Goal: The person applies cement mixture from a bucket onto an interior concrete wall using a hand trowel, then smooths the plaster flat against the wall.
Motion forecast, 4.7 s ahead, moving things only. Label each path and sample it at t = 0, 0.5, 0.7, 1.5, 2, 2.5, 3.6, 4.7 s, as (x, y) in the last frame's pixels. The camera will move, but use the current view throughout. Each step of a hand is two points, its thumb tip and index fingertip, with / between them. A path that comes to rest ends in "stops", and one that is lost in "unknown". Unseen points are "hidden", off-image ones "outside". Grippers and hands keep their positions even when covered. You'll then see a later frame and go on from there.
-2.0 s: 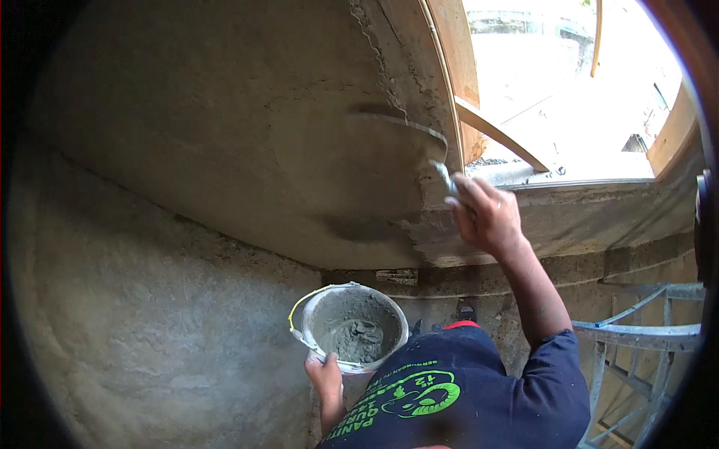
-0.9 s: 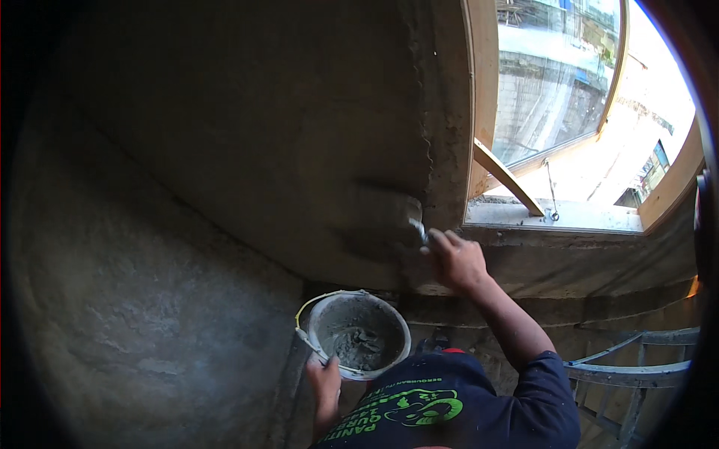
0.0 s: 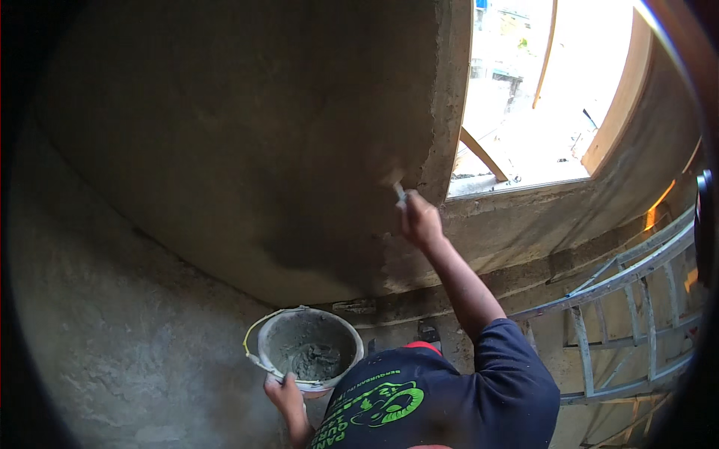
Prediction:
white cement bucket with yellow handle: (309, 350) (296, 354) (297, 355) (303, 360) (312, 362) (339, 350) (316, 373) (322, 369)
pointed metal hand trowel: (391, 180) (412, 177) (389, 219) (442, 119) (438, 275) (424, 343) (432, 92) (410, 174)
left hand: (291, 375)/(286, 366) (277, 378)/(271, 366) (276, 381)/(269, 370) (281, 384)/(277, 374) (292, 392)/(284, 380) (306, 383)/(299, 374) (310, 405)/(299, 406) (314, 402)/(297, 402)
right hand: (400, 208)/(406, 202) (419, 205)/(423, 201) (414, 240)/(417, 232) (469, 164)/(473, 158) (458, 296)/(461, 283) (435, 355)/(443, 355) (440, 118)/(436, 97) (429, 187)/(424, 178)

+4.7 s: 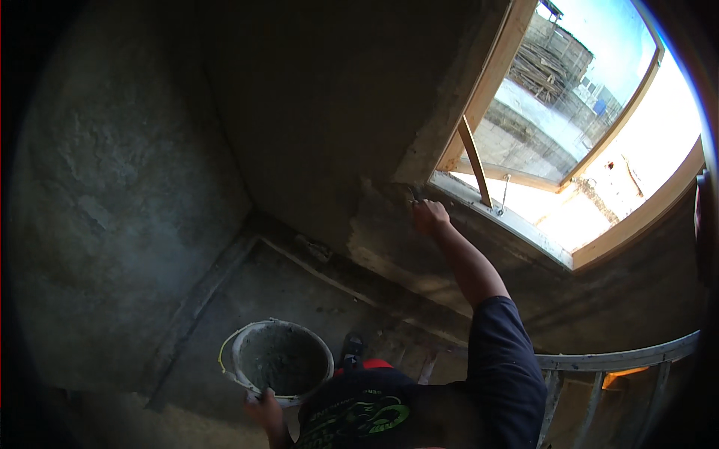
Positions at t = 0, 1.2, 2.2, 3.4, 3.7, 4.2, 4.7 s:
white cement bucket with yellow handle: (282, 361) (279, 344) (262, 355) (271, 386) (272, 367) stops
pointed metal hand trowel: (404, 194) (365, 241) (461, 253) (432, 296) (476, 248) (457, 239) (448, 274)
left hand: (269, 390)/(254, 387) (270, 377)/(257, 373) (254, 380)/(250, 380) (283, 401)/(269, 396) (276, 398)/(261, 392) (268, 392)/(255, 385) (280, 398)/(263, 395)
right hand: (420, 212)/(418, 201) (391, 273)/(391, 266) (445, 289)/(457, 280) (435, 325)/(443, 316) (472, 281)/(483, 270) (467, 277)/(475, 262) (455, 304)/(458, 292)

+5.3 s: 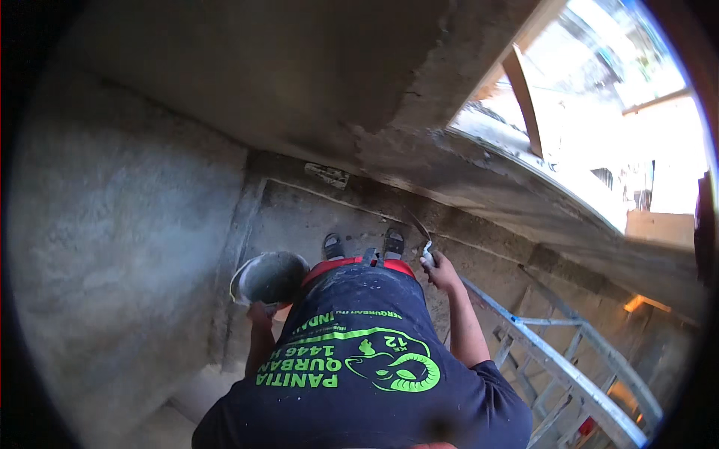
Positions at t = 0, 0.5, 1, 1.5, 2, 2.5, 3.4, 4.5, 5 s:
white cement bucket with yellow handle: (272, 282) (270, 280) (275, 280) (274, 285) (262, 282) (264, 279) (239, 295) (236, 317) (240, 309)
pointed metal hand trowel: (424, 235) (405, 226) (384, 227) (377, 79) (389, 24) (381, 173) (275, 281) (269, 281) (295, 290)
left hand: (265, 306)/(260, 304) (261, 301)/(263, 301) (294, 295)/(281, 303) (286, 296)/(275, 303) (278, 304)/(265, 302) (275, 305)/(261, 301) (209, 322)/(208, 319) (212, 338)/(209, 341) (215, 327)/(214, 327)
right hand: (420, 261)/(427, 258) (414, 257)/(422, 248) (407, 251)/(413, 240) (418, 157)/(424, 128) (426, 104)/(422, 71) (406, 204)/(399, 180) (324, 285)/(325, 272) (317, 301)/(313, 307) (346, 320)/(338, 297)

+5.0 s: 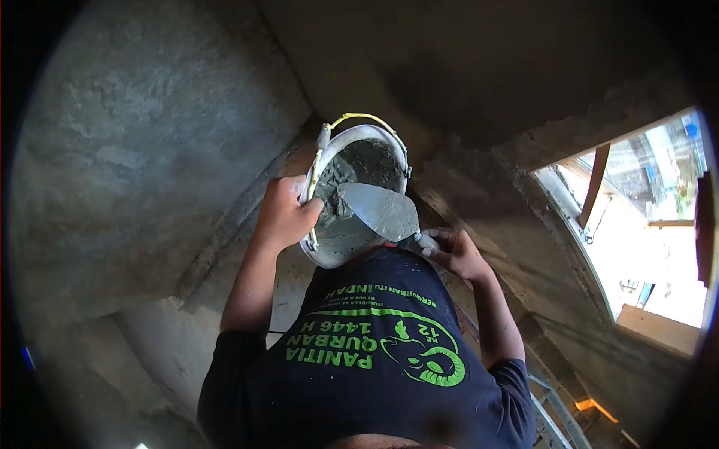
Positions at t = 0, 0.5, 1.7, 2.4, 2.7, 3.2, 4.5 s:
pointed metal hand trowel: (389, 216) (434, 184) (499, 101) (495, 158) (511, 123) (532, 96) (472, 161)
right hand: (423, 258)/(419, 240) (444, 232)/(452, 210) (505, 156)/(518, 137) (504, 201)/(514, 183) (509, 167)/(519, 147) (520, 149)/(531, 132) (470, 187)/(475, 180)

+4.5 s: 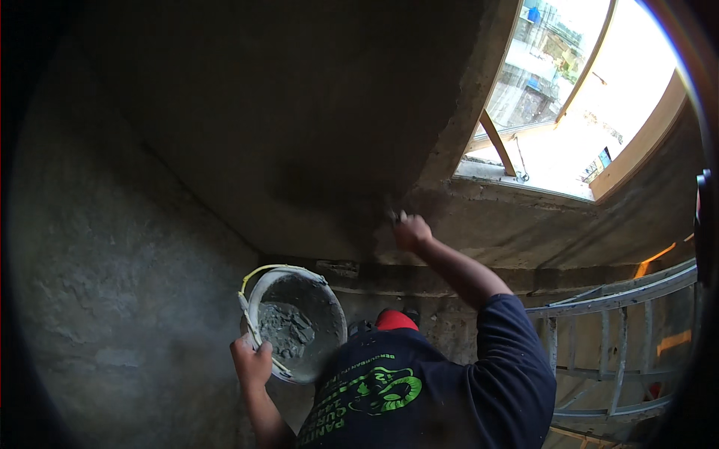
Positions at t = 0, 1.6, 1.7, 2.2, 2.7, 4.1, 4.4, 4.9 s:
white cement bucket with yellow handle: (295, 323) (317, 331) (319, 330) (316, 330) (306, 321) stops
pointed metal hand trowel: (388, 211) hidden hidden (424, 284) (435, 305) (347, 297) (358, 295) (364, 283)
left hand: (265, 343)/(263, 340) (290, 361)/(281, 358) (290, 364)/(278, 362) (281, 366)/(271, 360) (277, 347)/(269, 342) (264, 335)/(261, 329) stops
right hand: (402, 233)/(402, 224) (453, 320)/(454, 320) (454, 318)/(456, 319) (426, 294)/(433, 291) (432, 309)/(436, 306) (373, 316)/(373, 317) (383, 315)/(383, 315) (392, 304)/(391, 302)

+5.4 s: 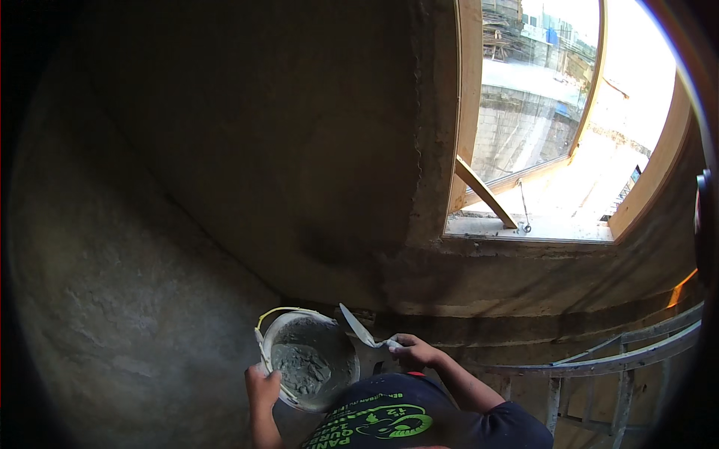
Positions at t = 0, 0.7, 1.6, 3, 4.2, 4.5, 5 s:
white cement bucket with yellow handle: (310, 360) (308, 362) (310, 361) (295, 363) (301, 361) stops
pointed metal hand trowel: (363, 332) (372, 339) (368, 328) (313, 356) (368, 280) (386, 230) (388, 214)
right hand: (390, 350)/(389, 349) (400, 353)/(397, 351) (397, 341)/(392, 342) (334, 356)/(350, 366) (407, 309)/(403, 293) (417, 271)/(409, 251) (422, 253)/(415, 234)

